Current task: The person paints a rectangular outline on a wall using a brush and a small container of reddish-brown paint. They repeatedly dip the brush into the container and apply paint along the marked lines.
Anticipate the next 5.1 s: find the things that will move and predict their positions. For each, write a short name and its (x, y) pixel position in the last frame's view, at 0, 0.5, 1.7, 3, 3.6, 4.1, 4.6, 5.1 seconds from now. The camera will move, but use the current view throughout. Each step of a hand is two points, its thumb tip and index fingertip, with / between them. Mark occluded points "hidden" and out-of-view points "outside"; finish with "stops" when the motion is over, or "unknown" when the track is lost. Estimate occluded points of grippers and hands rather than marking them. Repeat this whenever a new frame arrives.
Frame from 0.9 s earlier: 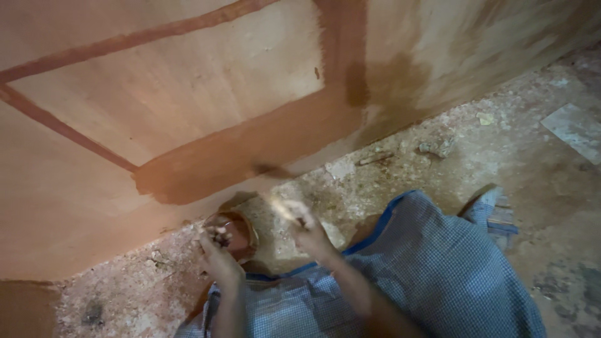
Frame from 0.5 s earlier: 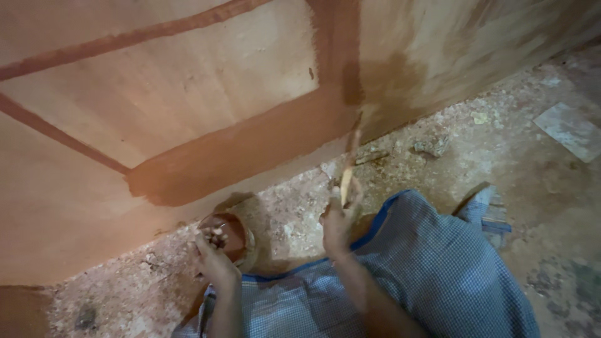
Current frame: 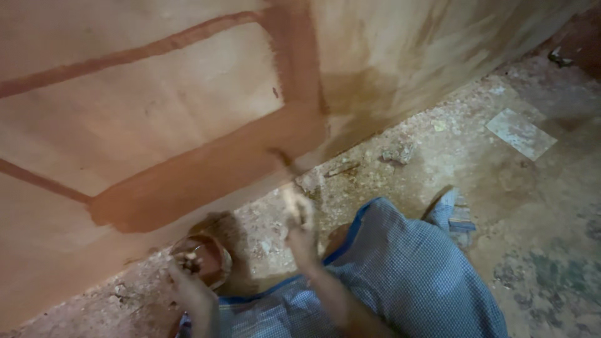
wooden-handled paintbrush: (289, 184) (226, 230) (225, 232) (226, 236) (226, 236) (234, 225) (278, 197) (303, 181)
right hand: (286, 218)/(293, 203) (253, 246)/(249, 229) (243, 252)/(237, 233) (247, 246)/(246, 227) (256, 244)/(261, 230) (255, 245)/(257, 227) (278, 223)/(287, 208) (291, 217)/(302, 205)

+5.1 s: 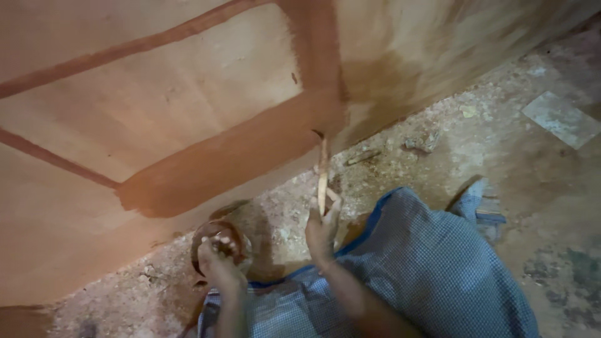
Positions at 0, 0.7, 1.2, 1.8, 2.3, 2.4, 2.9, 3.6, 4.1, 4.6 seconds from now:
wooden-handled paintbrush: (324, 169) (307, 177) (318, 169) (318, 177) (269, 195) (315, 176) (278, 189) (321, 176) (264, 195) (232, 225)
small round paint container: (222, 248) (221, 250) (222, 248) (225, 247) (224, 246) (222, 247) (210, 251) stops
left hand: (204, 241)/(213, 241) (206, 241)/(217, 242) (205, 241)/(216, 242) (209, 240)/(218, 241) (211, 242)/(220, 241) (210, 241)/(220, 241) (208, 240)/(218, 242) (201, 239)/(215, 242) (202, 241)/(215, 242) (213, 234)/(225, 239)
right hand: (312, 205)/(323, 193) (299, 209)/(311, 190) (313, 204)/(327, 184) (310, 201)/(322, 187) (280, 220)/(283, 203) (309, 206)/(321, 190) (286, 225)/(291, 204) (311, 206)/(310, 204) (276, 221)/(273, 215) (266, 241)/(263, 230)

